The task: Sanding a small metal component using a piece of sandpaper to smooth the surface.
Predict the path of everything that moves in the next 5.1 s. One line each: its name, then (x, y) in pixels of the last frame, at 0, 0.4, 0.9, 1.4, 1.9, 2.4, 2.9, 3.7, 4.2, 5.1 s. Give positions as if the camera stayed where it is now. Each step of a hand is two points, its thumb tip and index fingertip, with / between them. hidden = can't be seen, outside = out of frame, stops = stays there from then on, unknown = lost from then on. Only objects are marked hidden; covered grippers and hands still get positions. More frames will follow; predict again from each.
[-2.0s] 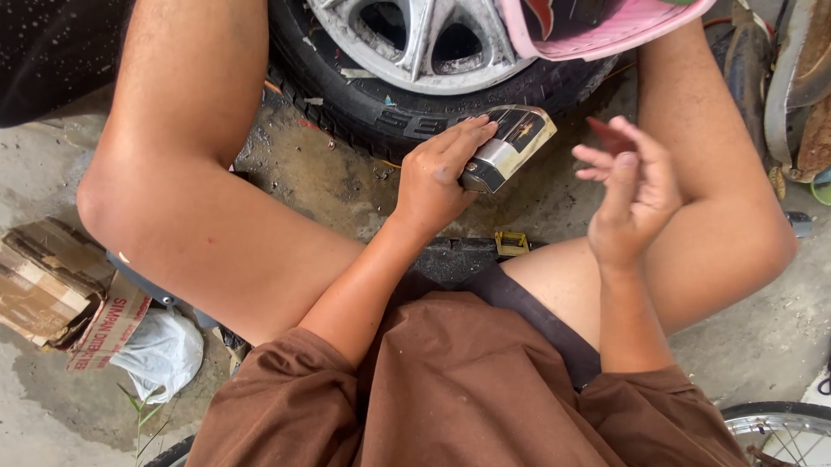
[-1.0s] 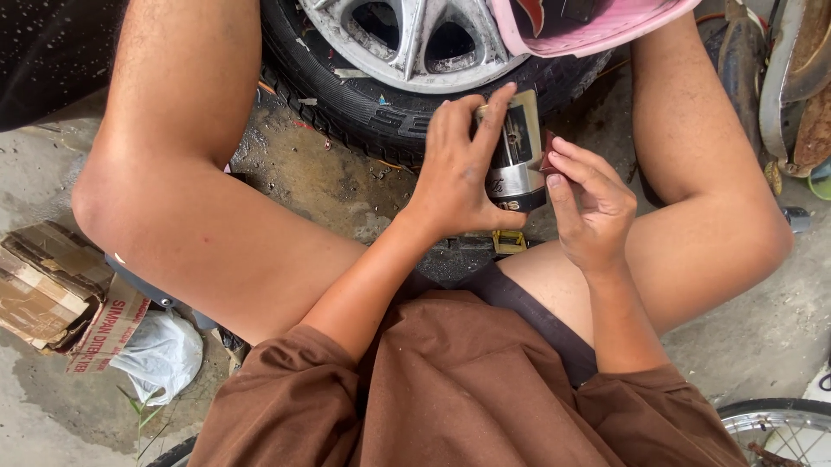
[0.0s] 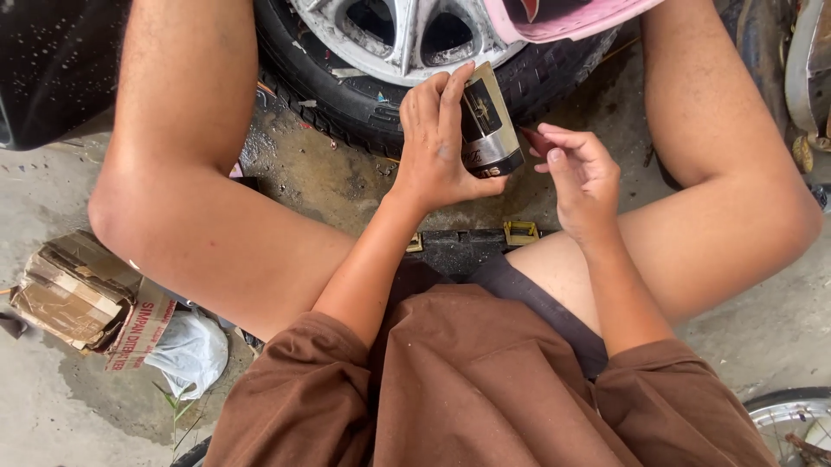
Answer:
black and silver Suzuki metal cover: (488, 122) (493, 136) (459, 131) (462, 133) (463, 133) (462, 139) (465, 139) (464, 136) (463, 142) (463, 129)
folded reddish-brown sandpaper: (535, 140) (526, 134) (483, 129) (498, 120) (490, 125) (485, 142) (497, 125) (493, 116) (490, 121) (499, 125)
left hand: (506, 175)/(469, 66) (483, 90)/(465, 110) (443, 73)/(429, 110) (442, 78)/(430, 115) (444, 78)/(431, 114) (452, 80)/(435, 112) (454, 76)/(438, 112) (450, 75)/(439, 110) (450, 78)/(441, 108) (442, 71)/(439, 104)
right hand: (550, 154)/(548, 142) (531, 145)/(528, 129) (482, 153)/(473, 136) (503, 132)/(498, 119) (487, 146)/(483, 137) (481, 162)/(475, 155) (496, 144)/(490, 135) (492, 137)/(487, 127) (480, 149)/(476, 144) (491, 147)/(490, 137)

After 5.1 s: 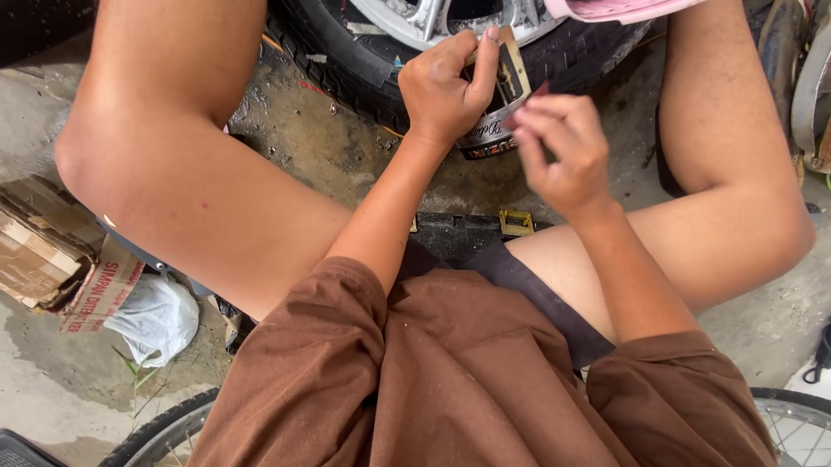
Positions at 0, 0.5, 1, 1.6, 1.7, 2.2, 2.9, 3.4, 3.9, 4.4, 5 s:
black and silver Suzuki metal cover: (496, 101) (507, 97) (515, 100) (514, 90) (513, 91) (529, 82) (546, 116) (545, 147) (506, 142) (496, 147) (505, 155)
folded reddish-brown sandpaper: (530, 104) (527, 105) (570, 71) (573, 86) (583, 86) (560, 106) (576, 94) (564, 106) (520, 122) (508, 119) (516, 117)
left hand: (486, 31)/(473, 70) (494, 33)/(476, 77) (502, 36)/(478, 80) (495, 24)/(472, 71) (497, 29)/(475, 71) (530, 49)/(484, 90) (547, 107)/(552, 109) (538, 129)/(504, 167) (498, 114)/(470, 156) (497, 112)/(467, 154) (506, 126)/(477, 164)
right hand: (517, 126)/(518, 116) (513, 131)/(510, 128) (576, 80)/(580, 69) (569, 99)/(575, 84) (564, 105)/(584, 75) (558, 109)/(568, 82) (578, 87)/(583, 80) (579, 93)/(567, 88) (525, 115)/(518, 121) (517, 114)/(511, 111) (530, 108)/(521, 108)

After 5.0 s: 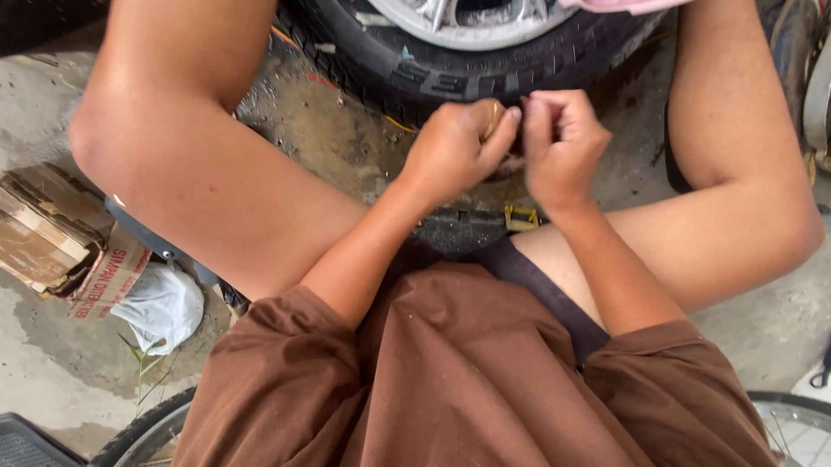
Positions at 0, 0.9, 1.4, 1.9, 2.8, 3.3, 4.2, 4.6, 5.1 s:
black and silver Suzuki metal cover: (510, 145) (527, 159) (522, 163) (519, 174) (518, 160) (522, 137) (501, 104) (501, 107) (511, 88)
folded reddish-brown sandpaper: (525, 109) (597, 87) (593, 103) (588, 108) (569, 136) (562, 188) (590, 103) (542, 101) (542, 81)
left hand: (512, 116)/(482, 154) (518, 120)/(491, 154) (512, 114)/(473, 150) (497, 93)/(480, 149) (494, 86)/(464, 147) (515, 79)/(513, 51) (479, 124)/(480, 96) (481, 121)/(501, 93) (497, 101)/(511, 67)
right hand: (538, 100)/(529, 101) (621, 61)/(616, 66) (617, 91)/(607, 77) (601, 111)/(596, 84) (596, 153)/(567, 118) (559, 142)/(556, 162) (573, 109)/(594, 103) (534, 113)/(542, 96) (541, 99)/(543, 76)

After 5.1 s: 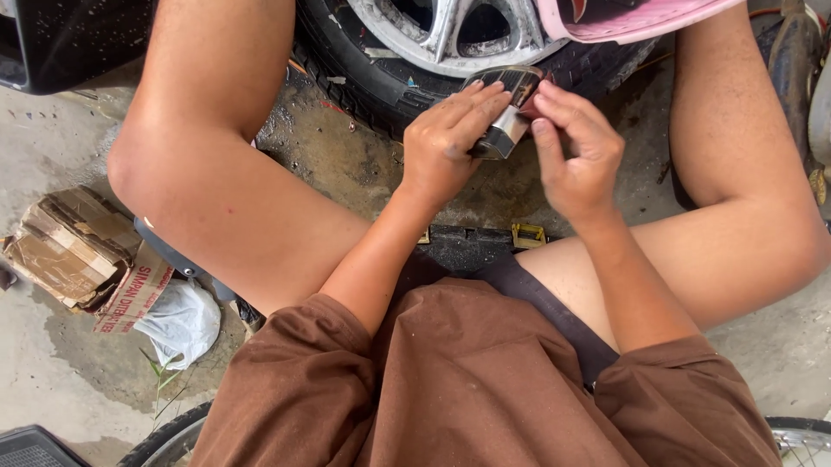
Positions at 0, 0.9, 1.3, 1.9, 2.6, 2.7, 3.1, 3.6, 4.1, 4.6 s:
folded reddish-brown sandpaper: (535, 104) (516, 119) (522, 110) (516, 115) (545, 100) (524, 121) (531, 105) (533, 104) (529, 112) (520, 118)
left hand: (494, 124)/(505, 92) (492, 124)/(490, 84) (483, 122)/(490, 90) (483, 119)/(485, 83) (483, 125)/(490, 96) (485, 124)/(490, 93) (503, 126)/(496, 102) (494, 127)/(502, 105) (497, 130)/(500, 105) (498, 125)/(494, 111)
right hand: (535, 121)/(536, 100) (504, 150)/(502, 135) (518, 128)/(516, 109) (506, 136)/(501, 129) (545, 121)/(545, 105) (522, 145)/(519, 133) (534, 122)/(527, 113) (533, 121)/(528, 114) (528, 122)/(524, 111) (526, 131)/(525, 114)

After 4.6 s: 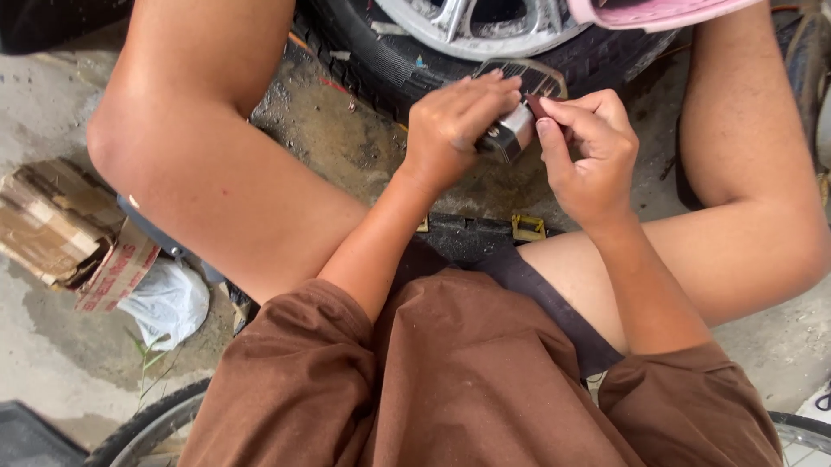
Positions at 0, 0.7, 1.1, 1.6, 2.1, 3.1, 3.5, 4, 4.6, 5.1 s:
folded reddish-brown sandpaper: (538, 108) (546, 101) (546, 89) (540, 93) (537, 96) (539, 97) (557, 82) (577, 68) (596, 92) (584, 93)
left hand: (513, 114)/(510, 98) (522, 120)/(490, 115) (512, 122)/(505, 109) (510, 119)/(498, 111) (501, 118)/(499, 103) (507, 113)/(494, 115) (507, 119)/(500, 114) (507, 115)/(504, 114) (507, 101)/(492, 108) (498, 109)/(508, 82)
right hand: (543, 122)/(543, 103) (546, 133)/(545, 92) (546, 110)/(547, 76) (538, 118)/(543, 85) (536, 117)/(542, 81) (540, 121)/(544, 82) (560, 105)/(564, 70) (579, 87)/(584, 52) (630, 95)/(592, 76) (618, 99)/(580, 76)

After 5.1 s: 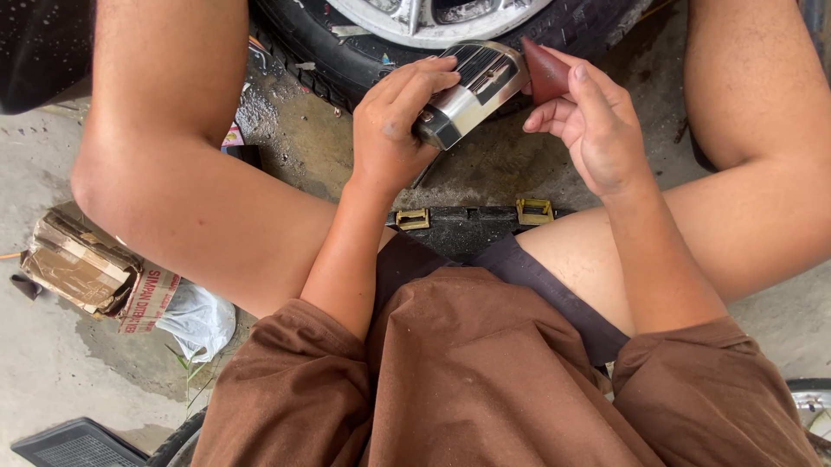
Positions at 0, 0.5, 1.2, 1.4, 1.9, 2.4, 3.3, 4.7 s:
folded reddish-brown sandpaper: (544, 71) (509, 126) (507, 127) (502, 121) (507, 115) (551, 90) (528, 111) (530, 95)
left hand: (450, 106)/(451, 78) (460, 121)/(462, 67) (464, 113)/(460, 62) (466, 114)/(457, 62) (467, 106)/(454, 56) (448, 101)/(442, 53) (454, 103)/(449, 52) (476, 109)/(466, 62)
right hand: (578, 74)/(539, 53) (494, 156)/(497, 102) (491, 144)/(484, 104) (487, 141)/(479, 99) (489, 134)/(479, 93) (535, 99)/(533, 71) (498, 131)/(528, 126) (508, 117)/(501, 91)

